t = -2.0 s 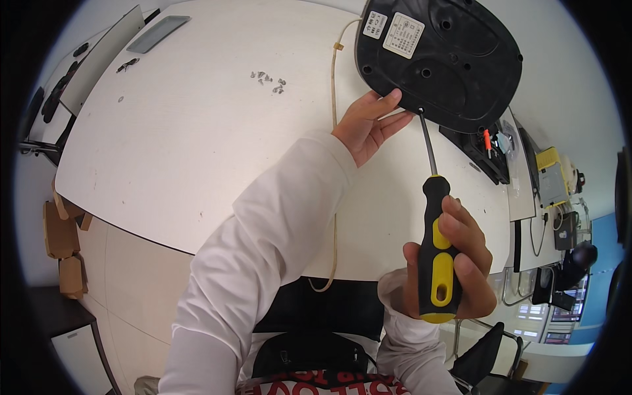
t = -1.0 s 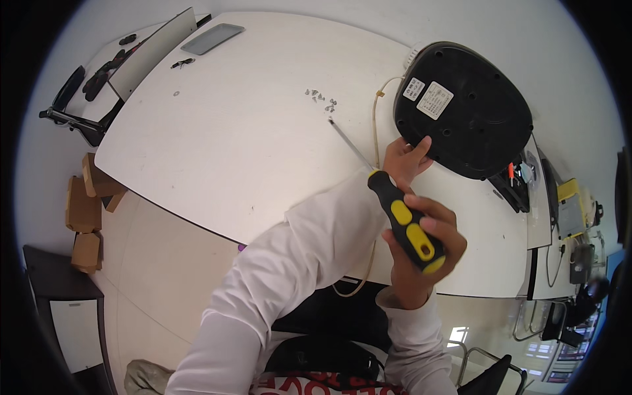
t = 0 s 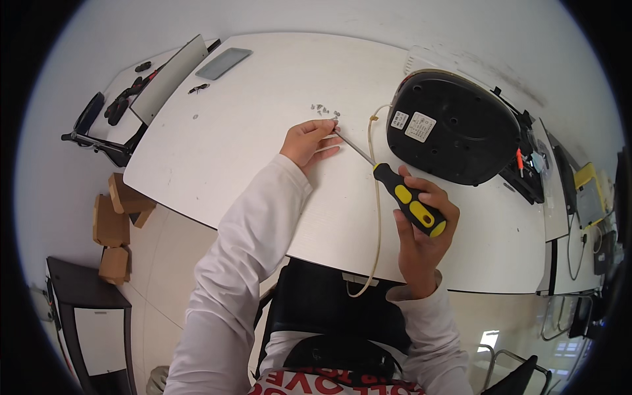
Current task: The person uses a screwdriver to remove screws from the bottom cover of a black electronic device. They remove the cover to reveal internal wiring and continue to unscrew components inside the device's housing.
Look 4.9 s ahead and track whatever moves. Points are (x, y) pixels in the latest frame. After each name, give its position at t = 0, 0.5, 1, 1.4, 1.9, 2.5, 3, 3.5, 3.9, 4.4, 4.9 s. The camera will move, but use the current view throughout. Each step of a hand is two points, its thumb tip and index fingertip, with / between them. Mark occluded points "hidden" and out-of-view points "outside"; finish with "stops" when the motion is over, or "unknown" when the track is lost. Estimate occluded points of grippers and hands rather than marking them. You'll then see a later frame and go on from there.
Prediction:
black and yellow screwdriver: (389, 179) (480, 244) (520, 249) (489, 245) (504, 243) (519, 238) (520, 235) (514, 228) (506, 225) (504, 221) (511, 216)
black bottom cover with labels: (454, 128) (454, 128) (454, 128) (452, 126) (452, 112) (457, 107) (460, 99) stops
small metal screw: (334, 129) (309, 117) (316, 120) stops
left hand: (331, 120)/(336, 125) (313, 119)/(306, 115) (439, 176)/(439, 181) (430, 161)/(431, 165) (412, 150)/(419, 150) (417, 146)/(423, 148) (415, 147)/(424, 141) (414, 145)/(424, 139) (429, 146)/(424, 145) (432, 133)/(428, 137) (437, 130)/(445, 134)
right hand: (392, 211)/(422, 196) (490, 285)/(517, 275) (536, 283)/(541, 271) (531, 264)/(522, 248) (531, 280)/(531, 265) (531, 274)/(538, 269) (515, 261)/(537, 267) (496, 247)/(523, 256) (484, 243)/(510, 248) (479, 242)/(506, 249) (477, 241)/(520, 239)

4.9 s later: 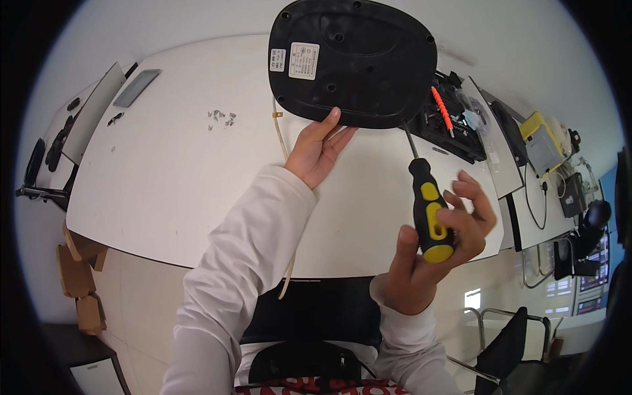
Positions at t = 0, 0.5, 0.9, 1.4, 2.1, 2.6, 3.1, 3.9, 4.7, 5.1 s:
black and yellow screwdriver: (424, 183) (436, 179) (433, 177) (445, 175) (435, 180) (433, 183) (429, 187) (425, 188) (428, 191) (432, 193)
right hand: (385, 221)/(442, 210) (419, 219)/(441, 220) (407, 222)/(419, 213) (438, 216)/(454, 207) (409, 225)/(431, 229) (409, 230)/(430, 236) (409, 229)/(428, 229) (397, 241)/(405, 239) (414, 239)/(420, 243) (416, 243)/(429, 244)

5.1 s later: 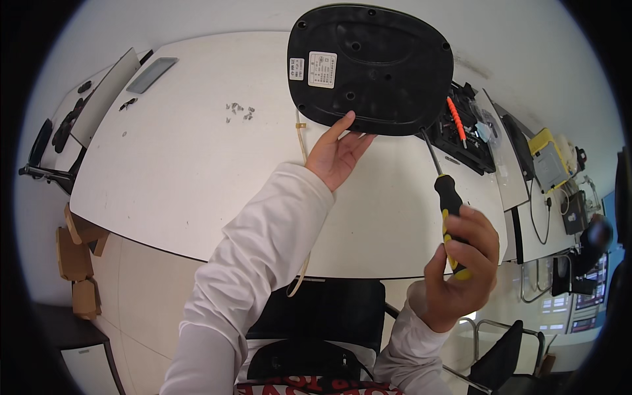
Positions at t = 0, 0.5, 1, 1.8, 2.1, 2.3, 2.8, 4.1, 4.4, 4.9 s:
black and yellow screwdriver: (449, 199) (447, 196) (453, 194) (444, 197) (437, 200) (444, 199) (442, 202) (447, 202) (424, 200) (424, 212)
right hand: (430, 247)/(445, 248) (418, 243)/(442, 246) (412, 236)/(439, 244) (402, 237)/(427, 239) (393, 238)/(423, 244) (401, 240)/(459, 247) (384, 245)/(449, 247) (391, 249)/(465, 234) (379, 252)/(401, 236) (377, 263)/(402, 257)

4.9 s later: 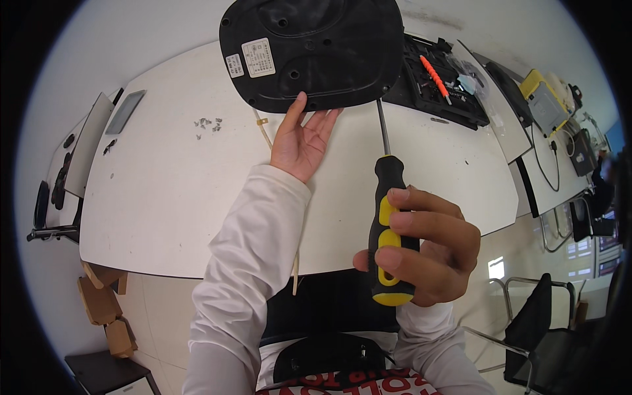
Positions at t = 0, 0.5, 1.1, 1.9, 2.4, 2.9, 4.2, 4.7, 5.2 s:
black and yellow screwdriver: (390, 192) (403, 186) (398, 177) (405, 190) (374, 226) (294, 148) (267, 136) (272, 139) (288, 133)
black bottom cover with labels: (311, 47) (311, 48) (311, 49) (312, 50) (323, 61) (320, 83) (315, 104) stops
small metal screw: (385, 88) (387, 90) (387, 90) (388, 93) (303, 123) (255, 124) (240, 135) (248, 136) (274, 160)
left hand: (303, 93)/(319, 93) (304, 93)/(317, 95) (304, 94)/(319, 96) (305, 95)/(318, 96) (320, 108)/(326, 116) (315, 140)/(319, 130) (206, 145)/(218, 141) (224, 147)/(228, 141) (238, 154)/(234, 147)
right hand: (350, 258)/(365, 252) (365, 260)/(382, 251) (363, 246)/(379, 234) (369, 258)/(387, 268) (394, 333)/(459, 324) (369, 201)/(402, 134) (318, 141)/(334, 102) (320, 139)/(333, 106) (350, 135)/(359, 102)

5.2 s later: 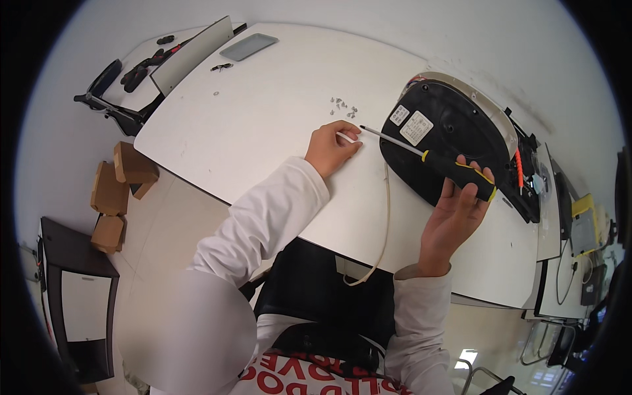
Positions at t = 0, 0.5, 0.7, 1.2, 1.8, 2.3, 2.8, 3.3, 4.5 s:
black and yellow screwdriver: (432, 160) (490, 190) (511, 206) (501, 260) (480, 244) (488, 264) (513, 266) (501, 252) (541, 227)
black bottom cover with labels: (444, 145) (444, 145) (444, 145) (444, 145) (444, 148) (448, 176) (208, 59) (231, 116) (233, 121)
white device housing with wiring: (471, 93) (471, 93) (471, 93) (471, 93) (471, 93) (471, 93) (471, 93) (471, 93) (460, 131)
small metal screw: (370, 166) (383, 197) (386, 193) (343, 118) hidden hidden hidden hidden hidden
left hand: (360, 146)/(357, 138) (378, 203)/(380, 190) (380, 195)/(380, 190) (339, 122)/(336, 119) (369, 116)/(372, 113) (365, 156)/(367, 136) (163, 144)/(148, 132) (206, 154)/(205, 144) (429, 130)/(413, 74)
right hand: (476, 187)/(483, 167) (534, 239)/(537, 213) (545, 252)/(546, 228) (534, 219)/(530, 211) (500, 196)/(500, 186) (508, 229)/(512, 212) (562, 245)/(542, 233) (557, 256)/(538, 235) (549, 277)/(553, 258)

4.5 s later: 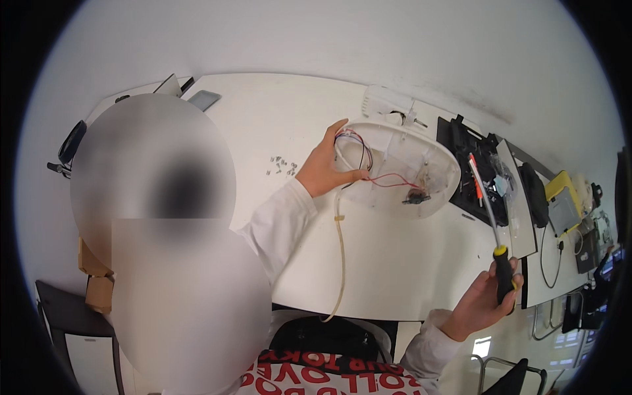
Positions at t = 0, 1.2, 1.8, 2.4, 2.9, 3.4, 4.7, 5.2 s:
black and yellow screwdriver: (499, 245) (459, 242) (435, 241) (434, 240) (432, 240) (433, 240) (443, 240) (445, 239)
left hand: (365, 174)/(343, 118) (357, 163)/(344, 144) (357, 165)/(342, 147) (360, 168)/(342, 149) (354, 167)/(335, 138) (433, 244)/(437, 256) (432, 259)/(449, 264) (434, 263)/(449, 259)
right hand: (513, 293)/(516, 273) (474, 287)/(480, 271) (409, 281)/(456, 279) (402, 289)/(432, 286) (392, 289)/(415, 285) (394, 295)/(414, 290) (409, 295)/(423, 303) (419, 293)/(427, 301)

